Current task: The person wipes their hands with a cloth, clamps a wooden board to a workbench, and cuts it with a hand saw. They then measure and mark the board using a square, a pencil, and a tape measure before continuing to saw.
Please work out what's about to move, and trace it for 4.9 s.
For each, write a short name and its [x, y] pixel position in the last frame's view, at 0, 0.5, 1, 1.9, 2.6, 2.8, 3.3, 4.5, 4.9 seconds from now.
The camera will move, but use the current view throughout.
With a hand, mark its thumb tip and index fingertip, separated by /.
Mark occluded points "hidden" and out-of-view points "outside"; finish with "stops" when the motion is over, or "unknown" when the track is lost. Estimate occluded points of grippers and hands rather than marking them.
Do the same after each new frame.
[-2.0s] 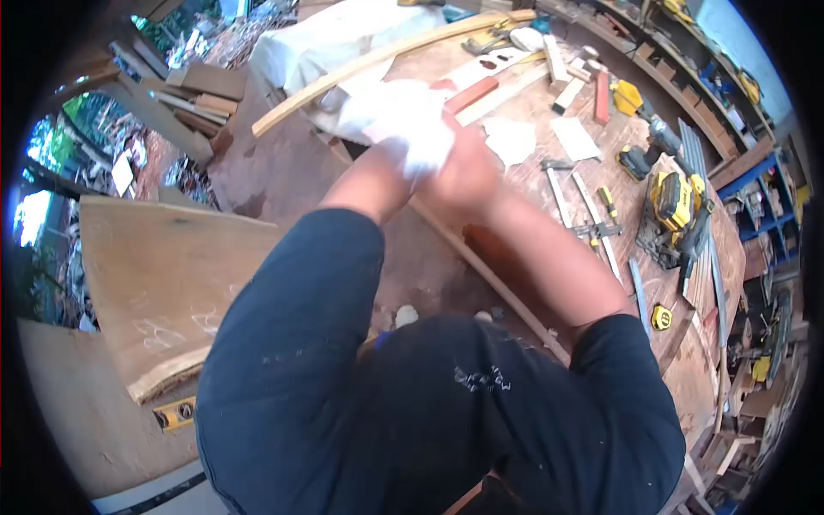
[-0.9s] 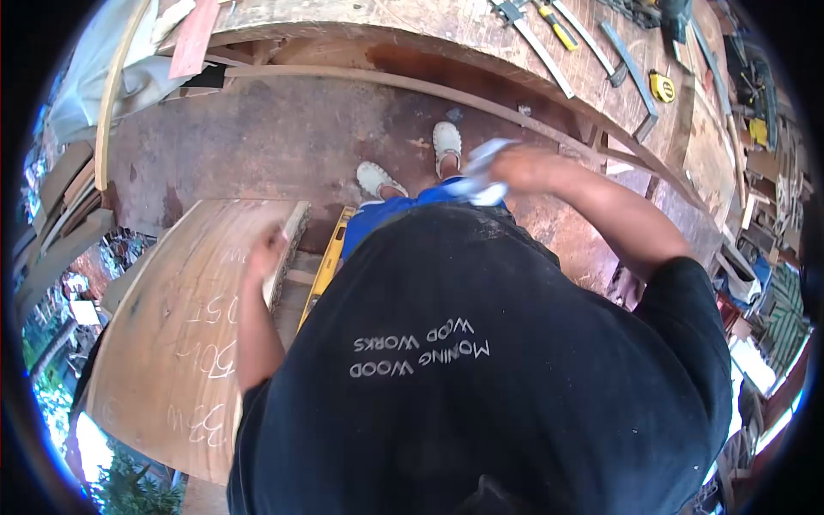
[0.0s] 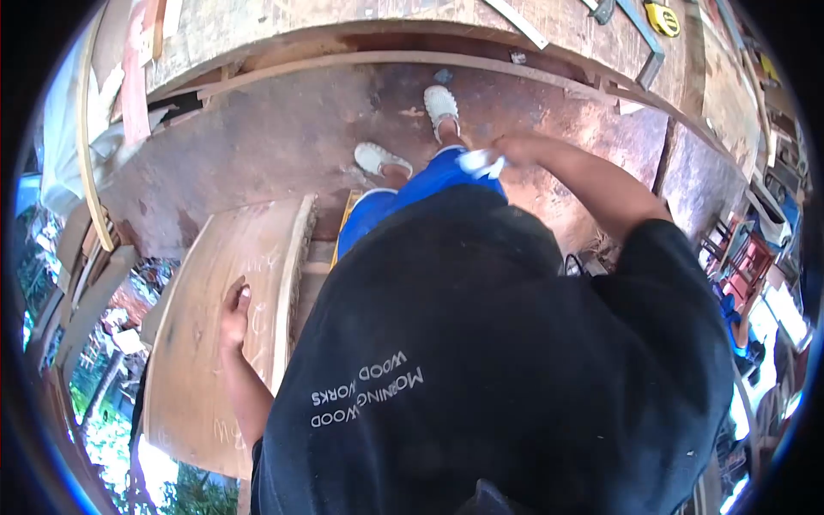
white cloth: [480, 164] [496, 199] [462, 276] [559, 262] outside outside [273, 155] outside outside
left hand: [247, 291]/[242, 280] [208, 261]/[205, 248] [205, 240]/[204, 226] [212, 237]/[209, 226] [407, 23]/[368, 27] outside [177, 130]/[241, 71] unknown
right hand: [488, 155]/[480, 150] [531, 218]/[510, 207] [510, 324]/[477, 317] [562, 260]/[547, 249] [298, 32]/[296, 10] [158, 463]/[101, 423] [158, 122]/[190, 93] unknown

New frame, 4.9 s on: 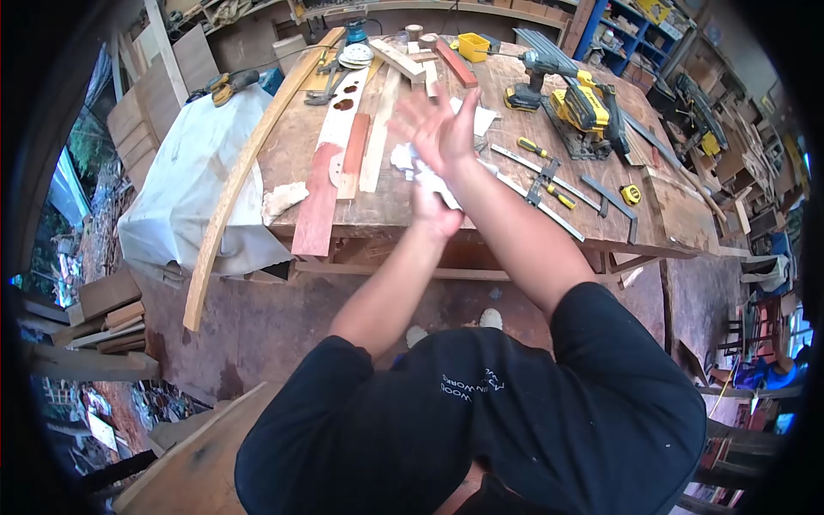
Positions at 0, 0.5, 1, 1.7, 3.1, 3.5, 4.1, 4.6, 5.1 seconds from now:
white cloth: [431, 178] [423, 157] [426, 156] [426, 156] [407, 139] [474, 110] [431, 154] [411, 136] [403, 137]
left hand: [417, 155]/[452, 142] [414, 143]/[437, 136] [499, 145]/[523, 137] [492, 129]/[480, 108] [417, 106]/[437, 108] [422, 130]/[462, 140] [416, 132]/[435, 134] [410, 147]/[412, 144] [429, 147]/[430, 142]
right hand: [479, 93]/[433, 86] [479, 155]/[452, 150] [514, 132]/[504, 137] [494, 121]/[470, 123] [406, 133]/[420, 117] [488, 75]/[479, 87] [452, 94]/[431, 89] [411, 98]/[443, 80] [406, 105]/[428, 96]

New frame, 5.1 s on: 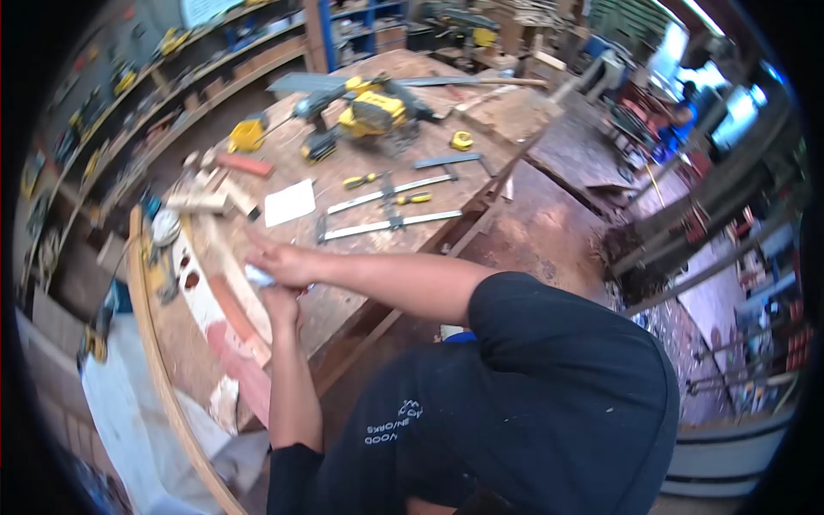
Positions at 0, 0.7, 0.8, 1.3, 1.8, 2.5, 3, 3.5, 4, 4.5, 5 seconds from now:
white cloth: [261, 274] [292, 248] [277, 265] [261, 253] [272, 261] [262, 266] [289, 266] [269, 275] [291, 271] stops
F-clamp with yellow handle: [388, 191] [388, 191] [388, 191] [388, 191] [388, 191] [388, 191] [388, 191] [388, 191] [388, 191] [387, 190] [401, 150]
left hand: [289, 268]/[286, 262] [277, 264]/[291, 249] [269, 264]/[289, 249] [270, 257]/[276, 245] [287, 262]/[293, 254] [254, 256]/[267, 249] [275, 253]/[307, 221] [243, 268]/[278, 234] [290, 246]/[261, 234] [420, 264]/[403, 252] [452, 267]/[434, 258]
right hand: [246, 260]/[253, 230] [288, 298]/[273, 279] [290, 244]/[276, 216] [253, 271]/[258, 220] [260, 265]/[275, 279] [300, 289]/[289, 280] [258, 239]/[240, 205] [273, 203]/[247, 216] [421, 222]/[418, 219] [431, 175]/[427, 178] [468, 162]/[466, 163]

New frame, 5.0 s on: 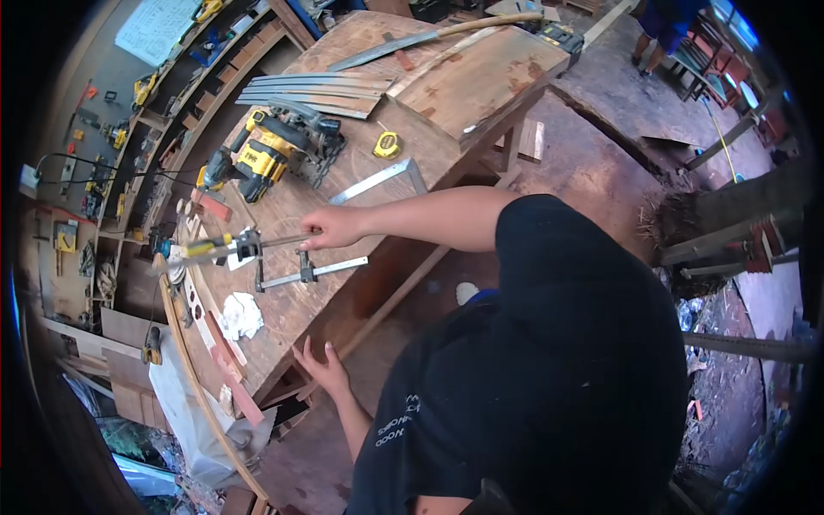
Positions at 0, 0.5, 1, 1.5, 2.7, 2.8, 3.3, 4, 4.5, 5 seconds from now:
F-clamp with yellow handle: [251, 243] [490, 180] [604, 64] [573, 54] [539, 115] [532, 132] [516, 135] [513, 98] [510, 105] [504, 99]
left hand: [327, 346]/[307, 339] [436, 300]/[417, 285] [453, 124]/[439, 133] [462, 132]/[443, 140] [510, 166]/[520, 168] [501, 179]/[508, 181] [492, 168]/[494, 162] [505, 138]/[501, 135] [507, 147]/[500, 140] [508, 145]/[500, 139]
right hand: [304, 251]/[317, 240] [487, 199]/[477, 184] [592, 62]/[594, 67] [561, 50]/[562, 53] [555, 93]/[534, 104] [538, 95]/[524, 113] [499, 121]/[505, 133] [493, 84]/[502, 96] [494, 98]/[495, 86] [486, 69]/[479, 55]

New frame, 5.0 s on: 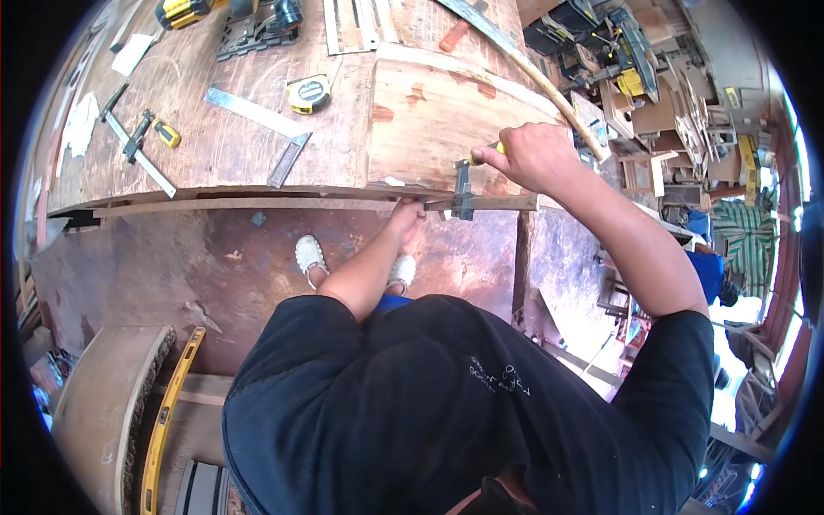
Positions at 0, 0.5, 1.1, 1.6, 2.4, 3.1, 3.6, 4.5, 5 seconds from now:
F-clamp with yellow handle: [463, 200] [467, 205] [472, 205] [508, 197] [512, 208] [504, 202] [516, 213] [464, 199] [464, 199]
hand saw with long wooden handle: [515, 54] [515, 54] [515, 54] [515, 54] [515, 54] [515, 54] [548, 64] [542, 236] [536, 232]
left hand: [422, 211]/[424, 197] [423, 212]/[423, 197] [418, 229]/[419, 222] [517, 165]/[503, 163] [532, 176]/[514, 174] [522, 188]/[507, 182] [528, 172]/[519, 162] [546, 188]/[544, 164] [549, 188]/[549, 167]
right hand: [493, 160]/[509, 138] [483, 162]/[496, 143] [516, 138]/[513, 124] [513, 221]/[528, 202] [518, 236]/[531, 212] [585, 134]/[595, 126] [589, 163]/[589, 161] [545, 296]/[537, 298] [544, 294]/[531, 294]

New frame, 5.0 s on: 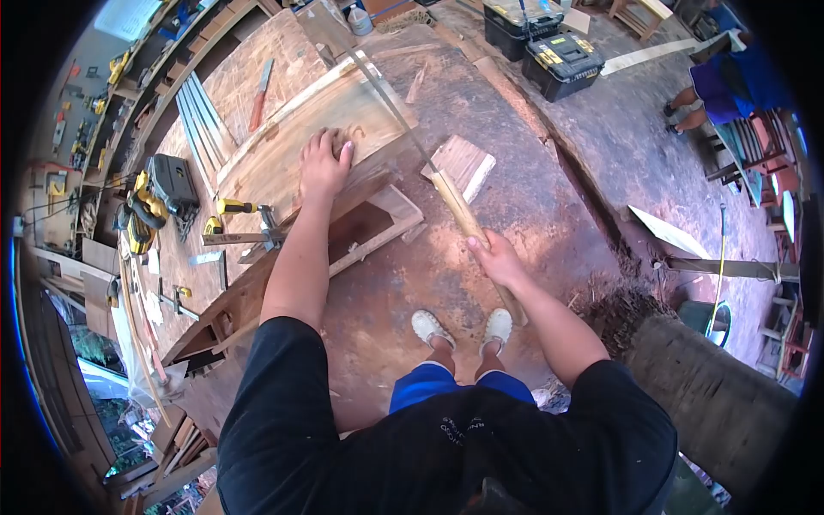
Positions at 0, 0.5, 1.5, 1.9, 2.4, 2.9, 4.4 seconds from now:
hand saw with long wooden handle: [435, 174] [441, 175] [447, 179] [427, 155] [468, 228] [475, 239] [464, 226]
right hand: [466, 239]/[472, 245] [469, 239]/[472, 243] [475, 240]/[478, 247] [440, 199]/[452, 195] [473, 261]/[485, 253] [478, 264]/[487, 258] [468, 262]/[476, 257]

